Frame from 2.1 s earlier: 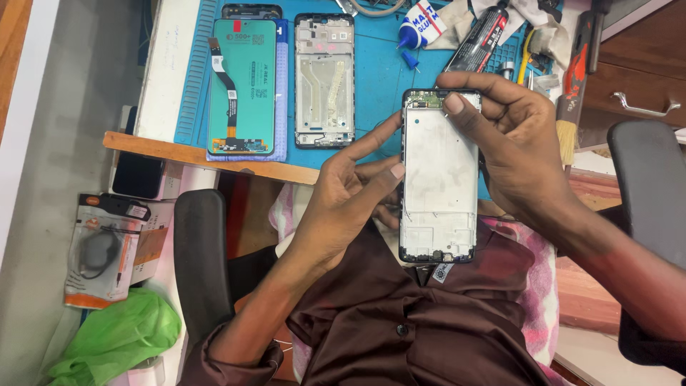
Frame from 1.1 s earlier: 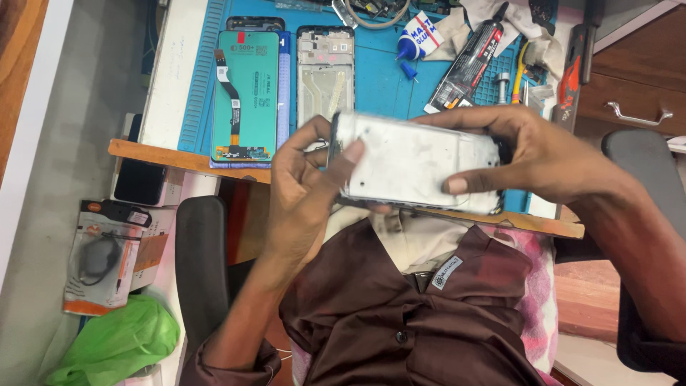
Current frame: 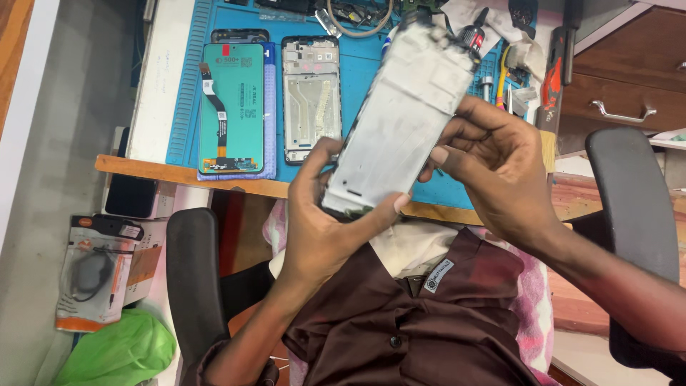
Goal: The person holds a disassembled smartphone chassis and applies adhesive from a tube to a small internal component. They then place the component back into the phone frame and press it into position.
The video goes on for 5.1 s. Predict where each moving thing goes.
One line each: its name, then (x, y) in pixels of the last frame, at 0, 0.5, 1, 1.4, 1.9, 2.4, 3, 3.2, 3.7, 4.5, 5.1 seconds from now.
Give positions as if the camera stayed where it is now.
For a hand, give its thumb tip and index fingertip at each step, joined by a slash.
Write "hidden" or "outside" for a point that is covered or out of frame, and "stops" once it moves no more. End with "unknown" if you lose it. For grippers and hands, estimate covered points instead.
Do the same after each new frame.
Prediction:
phone chassis with silver plate and black rim: (401, 120) (381, 156) (385, 157) (380, 157) (374, 155) stops
left hand: (399, 204)/(370, 151) (418, 207)/(370, 129) (417, 205)/(378, 141) (417, 203)/(381, 135) (410, 200)/(369, 133) (411, 200)/(373, 136) (410, 197)/(371, 135) (412, 199)/(372, 137) (410, 198)/(373, 132) (410, 199)/(367, 132) (411, 200)/(374, 134)
right hand: (438, 154)/(428, 113) (424, 171)/(420, 137) (429, 159)/(420, 142) (429, 153)/(417, 136) (422, 174)/(412, 136) (421, 176)/(412, 131) (417, 177)/(408, 139) (418, 175)/(412, 135) (420, 169)/(413, 134) stops

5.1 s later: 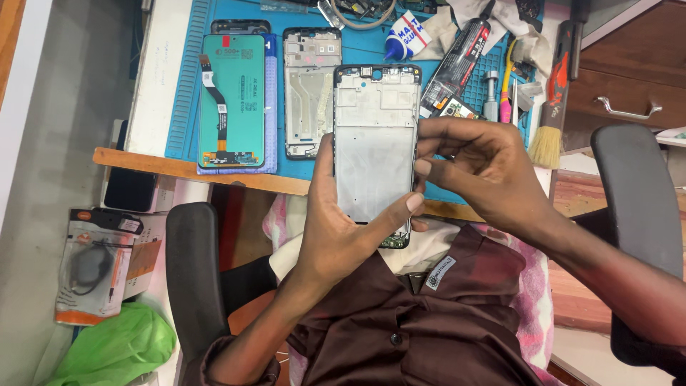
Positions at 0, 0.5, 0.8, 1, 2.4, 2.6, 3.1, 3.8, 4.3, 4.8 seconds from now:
phone chassis with silver plate and black rim: (376, 155) (378, 155) (383, 156) (382, 157) (388, 159) (384, 158) (385, 158) stops
left hand: (415, 198)/(377, 129) (416, 198)/(374, 128) (418, 200)/(371, 131) (418, 200)/(373, 131) (420, 204)/(387, 140) (421, 203)/(385, 135) (418, 203)/(381, 135) (420, 206)/(383, 142) stops
right hand: (426, 168)/(417, 132) (426, 169)/(414, 134) (427, 168)/(420, 139) (426, 167)/(417, 137) (437, 144)/(422, 154) (433, 146)/(418, 147) (434, 148)/(420, 148) (435, 150)/(423, 154) (435, 142)/(422, 146) (436, 145)/(425, 155)

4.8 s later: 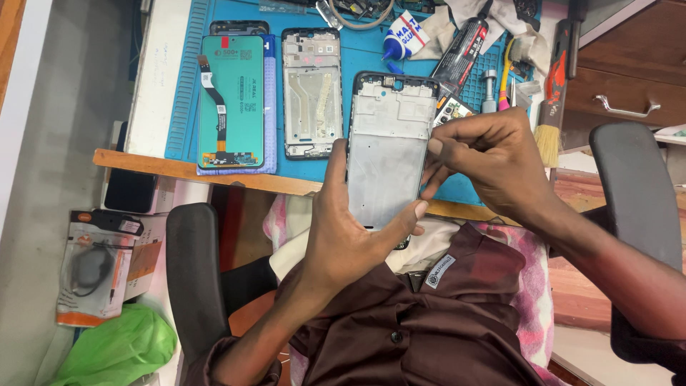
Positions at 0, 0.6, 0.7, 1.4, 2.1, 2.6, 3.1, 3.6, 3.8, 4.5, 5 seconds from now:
phone chassis with silver plate and black rim: (389, 160) (381, 161) (385, 162) (329, 160) (286, 155) (321, 165) (316, 165) (322, 167) (322, 170) (338, 178) (334, 173)
curved black strip: hidden hidden hidden hidden (373, 135) (401, 144) stops
left hand: (419, 203)/(385, 138) (414, 203)/(390, 137) (407, 195)/(394, 138) (327, 153)/(337, 126) (220, 125)/(323, 110) (255, 129)/(357, 116) (259, 131)/(344, 115) (264, 128)/(354, 117) (262, 133)/(351, 118) (281, 135)/(375, 126) (276, 137)/(366, 127)
right hand: (435, 145)/(424, 154) (435, 136)/(418, 146) (444, 131)/(423, 149) (511, 66)/(462, 100) (402, 169)/(394, 156) (411, 142)/(401, 126) (407, 204)/(389, 172) (469, 147)/(486, 111) (470, 146)/(484, 123) (483, 129)/(496, 108) (435, 172)/(443, 164)

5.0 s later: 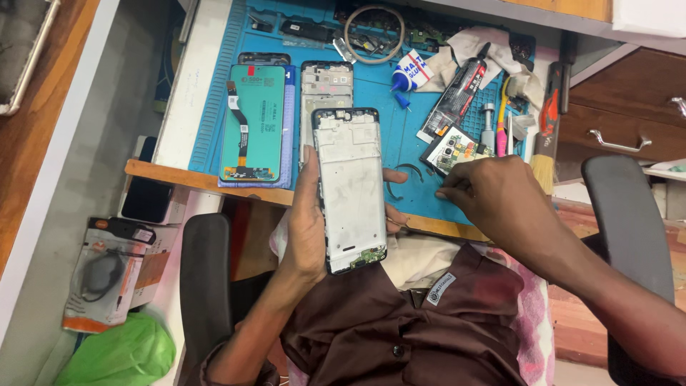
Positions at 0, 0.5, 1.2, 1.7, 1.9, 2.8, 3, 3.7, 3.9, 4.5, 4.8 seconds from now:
phone chassis with silver plate and black rim: (350, 190) (351, 189) (367, 197) (377, 205) (371, 203) (370, 194) (370, 192) (398, 207) (400, 211) stops
small thin flex cable: (435, 184) (428, 185) (422, 200) (410, 197) (404, 195) (409, 194) (408, 188) (412, 208) (413, 214) (413, 218) (414, 212)
left hand: (301, 154)/(380, 150) (325, 153)/(331, 119) (359, 169)/(327, 112) (416, 212)/(405, 204) (411, 208)/(402, 196) (408, 204)/(372, 151) (346, 169)/(358, 122) (388, 200)/(379, 141) (396, 203)/(378, 142) (399, 207)/(373, 146) (397, 204)/(372, 145)
right hand: (440, 195)/(448, 189) (442, 197)/(443, 198) (428, 223)/(433, 219) (423, 220)/(441, 205) (424, 216)/(441, 200) (429, 207)/(420, 184) (424, 212)/(415, 184) (427, 232)/(426, 203) (429, 236)/(431, 216) (432, 225)/(426, 210) (432, 223)/(426, 208)

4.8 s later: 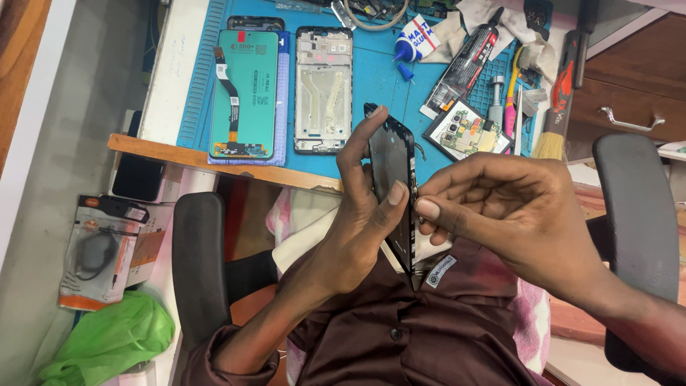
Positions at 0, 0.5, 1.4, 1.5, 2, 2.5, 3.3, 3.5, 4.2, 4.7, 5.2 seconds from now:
phone chassis with silver plate and black rim: (394, 197) (398, 198) (395, 220) (394, 220) (391, 224) (398, 215) (396, 210) (398, 212) (366, 199) (340, 183) (345, 186)
small thin flex cable: (415, 196) (417, 195) hidden hidden hidden hidden hidden hidden (420, 182) (395, 167) (413, 181)
left hand: (396, 188)/(369, 121) (404, 193)/(376, 124) (393, 189)/(377, 139) (394, 187)/(374, 137) (387, 188)/(374, 134) (389, 185)/(370, 124) (417, 193)/(390, 123) (421, 193)/(393, 120) (402, 187)/(412, 161) (388, 177)/(387, 167) (397, 189)/(394, 177)
right hand: (434, 208)/(428, 192) (437, 208)/(432, 195) (413, 218)/(406, 215) (414, 219)/(408, 214) (411, 222)/(400, 213) (417, 204)/(407, 186) (435, 179)/(420, 190) (439, 184)/(428, 187) (436, 168)/(408, 167) (448, 158)/(433, 152) (437, 166)/(429, 167)

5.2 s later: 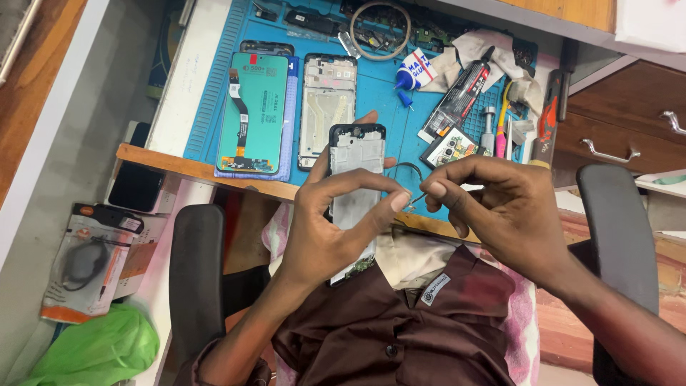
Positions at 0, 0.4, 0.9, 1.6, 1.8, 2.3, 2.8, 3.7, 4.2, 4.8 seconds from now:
phone chassis with silver plate and black rim: (356, 202) (362, 189) (367, 178) (332, 164) (340, 175) (341, 173) (358, 181) (381, 192) (346, 183) (365, 187)
small thin flex cable: (417, 199) (415, 208) (415, 205) (411, 208) (407, 193) (409, 203) (413, 236) (422, 239) (399, 245) (413, 263)
left hand: (404, 205)/(401, 195) (404, 215)/(406, 202) (411, 209)/(408, 202) (389, 195)/(381, 185) (394, 192)/(395, 179) (403, 204)/(398, 190) (401, 213)/(408, 216) (411, 222)/(423, 236) (390, 214)/(387, 222) (405, 230)/(403, 242)
right hand: (439, 187)/(430, 188) (433, 199)/(425, 182) (430, 199)/(429, 193) (432, 203)/(428, 196) (436, 193)/(425, 183) (429, 209)/(419, 201) (426, 236)/(417, 233) (425, 243)/(420, 220) (458, 213)/(449, 223) (424, 263)/(414, 254)

